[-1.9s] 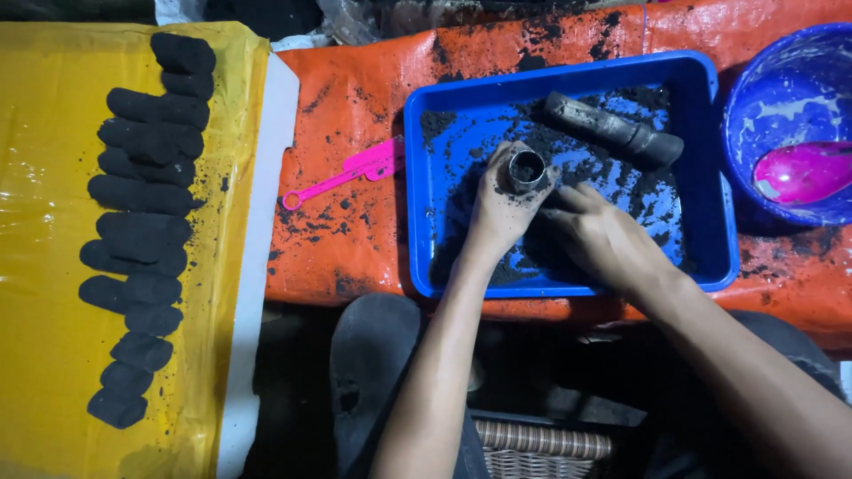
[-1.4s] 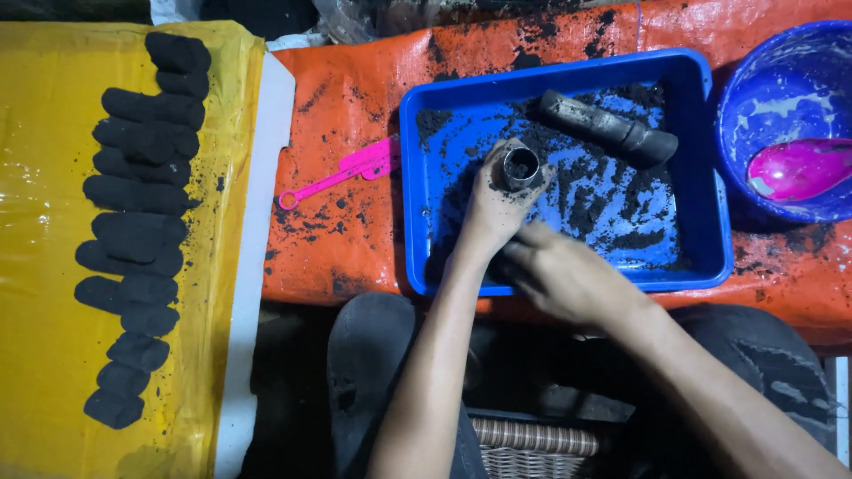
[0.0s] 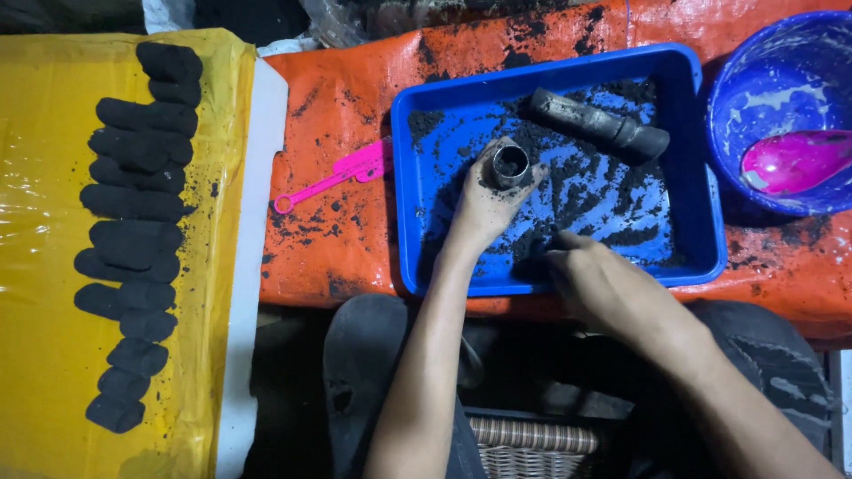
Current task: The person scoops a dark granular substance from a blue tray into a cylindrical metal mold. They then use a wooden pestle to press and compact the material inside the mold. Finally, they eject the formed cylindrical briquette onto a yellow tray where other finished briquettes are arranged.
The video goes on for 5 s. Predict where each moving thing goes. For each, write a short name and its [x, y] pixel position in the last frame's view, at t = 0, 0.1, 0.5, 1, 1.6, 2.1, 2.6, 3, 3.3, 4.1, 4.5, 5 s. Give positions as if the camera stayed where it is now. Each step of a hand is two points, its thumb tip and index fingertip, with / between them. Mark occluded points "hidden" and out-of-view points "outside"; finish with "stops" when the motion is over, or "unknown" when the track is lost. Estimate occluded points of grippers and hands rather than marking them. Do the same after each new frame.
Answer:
left hand: [543, 172]/[528, 162] [544, 172]/[527, 166] [545, 169]/[523, 168] [536, 177]/[528, 149] [535, 185]/[535, 169] [530, 183]/[528, 173] [529, 183]/[529, 172] [535, 185]/[530, 162] stops
right hand: [548, 280]/[548, 283] [545, 272]/[523, 276] [583, 268]/[573, 280] [541, 170]/[519, 146] [525, 202]/[545, 198] [533, 207]/[539, 207] [527, 199]/[532, 202] [540, 202]/[547, 211] [540, 200]/[525, 198] [528, 198]/[532, 203] [531, 208]/[550, 212] [529, 206]/[527, 211]

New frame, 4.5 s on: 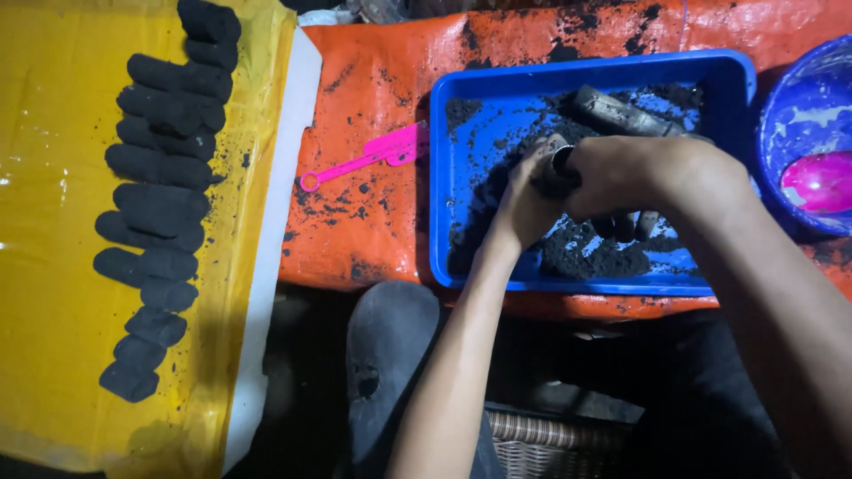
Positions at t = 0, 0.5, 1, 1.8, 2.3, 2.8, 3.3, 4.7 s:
wooden pestle: [636, 121] [636, 121] [636, 121] [636, 121] [636, 121] [636, 121] [649, 120] [657, 112]
left hand: [575, 184]/[570, 143] [582, 181]/[579, 156] [574, 177]/[575, 154] [581, 178]/[570, 150] [586, 175]/[574, 151] [583, 173]/[575, 163] [595, 170]/[575, 173] [586, 179]/[583, 164]
right hand: [581, 204]/[602, 210] [583, 202]/[577, 207] [571, 198]/[573, 193] [550, 275]/[542, 266] [601, 209]/[588, 186] [623, 146]/[628, 120] [651, 156]/[676, 104] [607, 104]/[621, 105]

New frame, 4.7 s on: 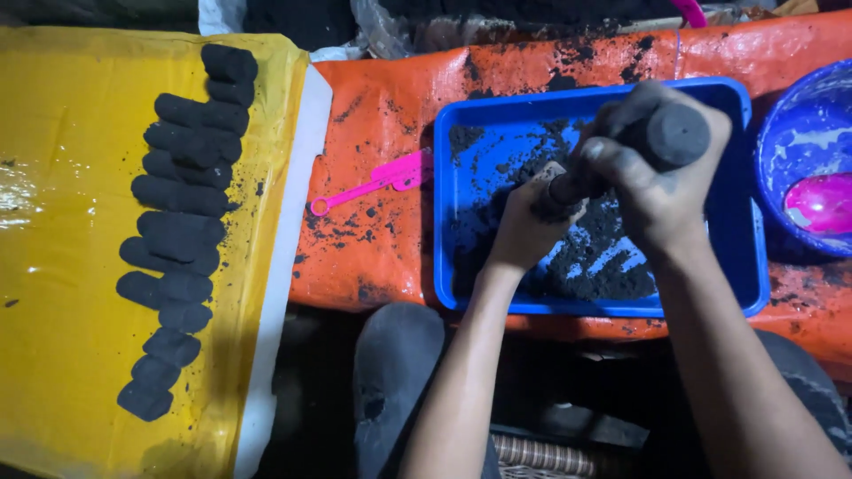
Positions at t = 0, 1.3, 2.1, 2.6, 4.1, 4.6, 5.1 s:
cylindrical metal mold: [556, 200] [567, 194] [564, 198] [565, 200] [568, 216] [552, 203] [572, 194]
wooden pestle: [628, 157] hidden hidden hidden hidden hidden [765, 180]
left hand: [584, 205]/[580, 191] [598, 201]/[569, 163] [601, 208]/[583, 192] [609, 206]/[595, 192] [592, 171]/[598, 180] [559, 219]/[572, 157] [589, 205]/[589, 195]
right hand: [592, 142]/[606, 142] [611, 215]/[602, 169] [563, 232]/[554, 219] [570, 233]/[556, 218] [554, 240]/[556, 229] [555, 236]/[543, 216] [767, 126]/[767, 191]

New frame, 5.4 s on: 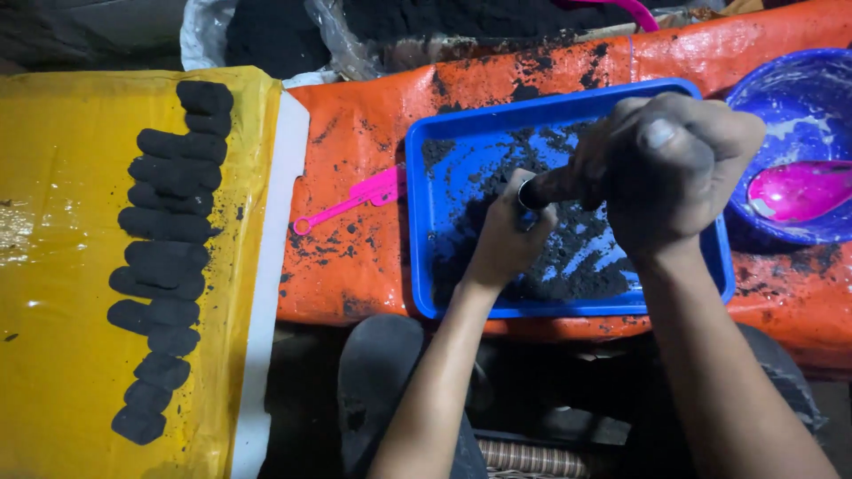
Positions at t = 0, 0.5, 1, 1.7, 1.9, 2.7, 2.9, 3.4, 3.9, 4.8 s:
cylindrical metal mold: [530, 198] [545, 215] [522, 222] hidden hidden hidden hidden hidden hidden hidden
wooden pestle: [596, 176] [543, 164] [517, 179] [518, 184] [521, 188] [515, 192] [515, 188] [513, 192] [513, 187] [503, 184]
left hand: [552, 208]/[548, 203] [558, 225]/[560, 191] [548, 213]/[547, 191] [534, 201]/[523, 188] [556, 198]/[535, 178] [577, 218]/[556, 206] [562, 195]/[539, 172] [535, 179]/[501, 132] [533, 191]/[515, 180] [522, 176]/[496, 153]
right hand: [639, 129]/[605, 167] [535, 97]/[557, 158] [502, 126]/[509, 159] [491, 167]/[515, 192] [503, 156]/[520, 189] [499, 161]/[519, 192] [490, 163]/[512, 188] [487, 173]/[511, 194] [490, 159]/[508, 187] [479, 169]/[496, 185]

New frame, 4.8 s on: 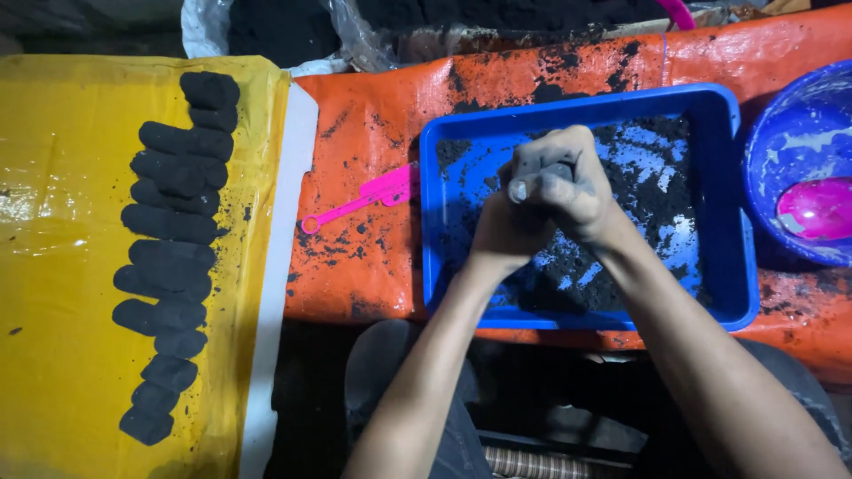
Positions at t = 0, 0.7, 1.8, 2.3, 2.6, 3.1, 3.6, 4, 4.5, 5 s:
cylindrical metal mold: hidden [514, 207] [535, 174] [517, 202] [513, 224] [489, 196] [478, 203] [433, 243] [488, 236] [511, 231]
wooden pestle: [535, 208] [561, 164] [568, 178] [568, 288] [531, 314] [543, 292] [531, 291] [492, 314] [524, 310] [544, 305]
left hand: [548, 189]/[521, 163] [531, 233]/[516, 163] [545, 196]/[527, 157] [498, 147]/[515, 158] [500, 166]/[523, 176] [471, 141]/[473, 139] [453, 156]/[458, 151] [382, 200]/[405, 191] [463, 192]/[466, 181] [503, 191]/[495, 173]
right hand: [512, 191]/[527, 207] [561, 120]/[548, 142] [585, 181]/[583, 205] [523, 371]/[541, 367] [522, 417]/[534, 411] [540, 329]/[536, 307] [521, 317]/[534, 280] [479, 333]/[492, 301] [508, 327]/[524, 318] [526, 318]/[535, 297]

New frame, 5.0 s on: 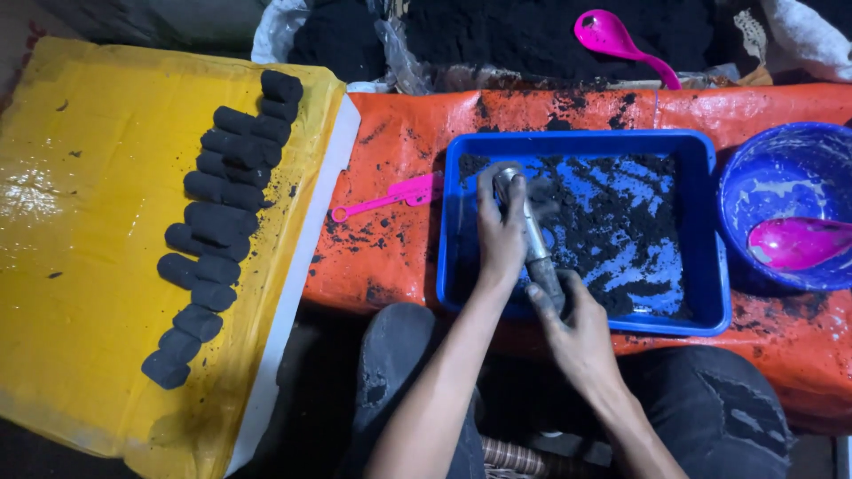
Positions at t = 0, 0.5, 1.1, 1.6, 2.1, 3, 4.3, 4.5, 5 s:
cylindrical metal mold: [524, 217] [529, 211] [530, 215] [529, 217] [545, 229] [555, 234] [569, 237] stops
wooden pestle: [547, 283] [546, 279] [549, 280] [551, 289] [565, 295] [569, 305] [578, 302] [576, 309] [573, 312]
left hand: [521, 181]/[515, 169] [526, 181]/[514, 161] [512, 175]/[517, 173] [512, 173]/[526, 168] [571, 195]/[564, 210] [586, 205]/[570, 225] [604, 217]/[595, 236] [594, 192]/[597, 205] [554, 172]/[542, 143]
right hand: [532, 290]/[540, 280] [538, 284]/[554, 265] [536, 295]/[553, 278] [544, 285]/[534, 278] [547, 299]/[563, 310] [548, 311]/[546, 329] [563, 277]/[577, 255] [563, 269]/[569, 248] [563, 275]/[558, 259]

